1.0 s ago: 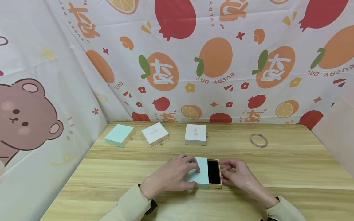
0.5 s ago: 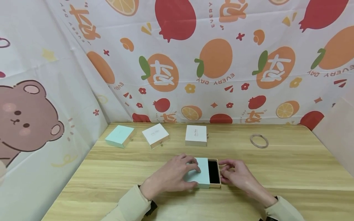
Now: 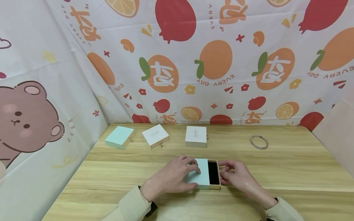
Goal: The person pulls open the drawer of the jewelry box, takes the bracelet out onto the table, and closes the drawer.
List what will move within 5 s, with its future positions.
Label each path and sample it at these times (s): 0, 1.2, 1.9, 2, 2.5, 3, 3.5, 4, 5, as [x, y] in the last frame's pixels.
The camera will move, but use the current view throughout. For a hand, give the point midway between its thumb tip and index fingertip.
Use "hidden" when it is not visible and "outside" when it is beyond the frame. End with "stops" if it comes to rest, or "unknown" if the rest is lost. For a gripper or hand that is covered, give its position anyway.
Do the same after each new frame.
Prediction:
right hand: [210, 170] [208, 170] [207, 170] [206, 170] [207, 171] [205, 170] [205, 170] [204, 170] [201, 170]

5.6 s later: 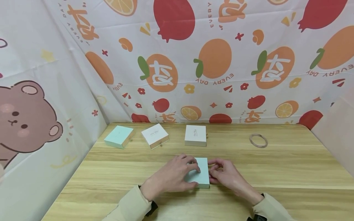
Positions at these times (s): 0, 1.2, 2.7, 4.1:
mint green jewelry box: [199, 173] [214, 165] [230, 149] [236, 142]
left hand: [189, 180] [205, 170] [221, 153] [227, 146]
right hand: [199, 169] [220, 170] [242, 165] [247, 167]

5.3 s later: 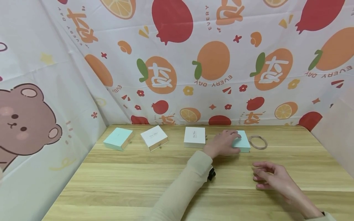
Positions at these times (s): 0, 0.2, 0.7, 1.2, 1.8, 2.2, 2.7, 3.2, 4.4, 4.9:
white jewelry box: [194, 137] [194, 137] [194, 137] [196, 138] [196, 138] [195, 141] [194, 145] [193, 149] [192, 152] [192, 152]
left hand: [232, 144] [222, 140] [188, 144] [186, 146] [186, 147] [185, 152] [183, 156] [182, 160] [183, 156] [183, 157]
right hand: [246, 170] [246, 170] [243, 170] [242, 170] [242, 171] [240, 171] [240, 171] stops

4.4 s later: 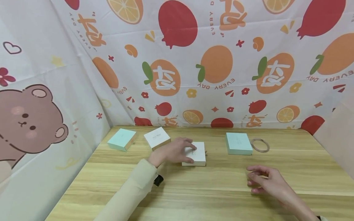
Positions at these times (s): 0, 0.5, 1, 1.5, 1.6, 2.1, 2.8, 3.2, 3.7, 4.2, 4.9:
white jewelry box: [195, 153] [195, 154] [192, 161] [192, 164] [191, 164] [191, 170] [191, 175] stops
left hand: [186, 157] [186, 158] [183, 165] [182, 168] [182, 169] [181, 175] [180, 180] stops
right hand: [240, 174] [240, 174] [239, 175] [238, 175] [238, 175] [237, 176] [236, 177] [235, 177] [222, 173] [201, 173] [195, 174]

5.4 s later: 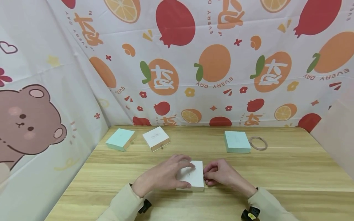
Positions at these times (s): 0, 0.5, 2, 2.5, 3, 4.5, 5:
right hand: [194, 176] [194, 176] [200, 177] [201, 176] [201, 176] [205, 176] [207, 177]

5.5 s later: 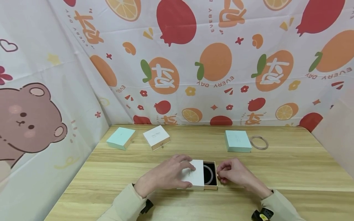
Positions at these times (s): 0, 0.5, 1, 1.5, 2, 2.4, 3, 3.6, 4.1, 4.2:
right hand: [209, 175] [210, 175] [211, 175] [213, 176] [214, 176] [214, 176] stops

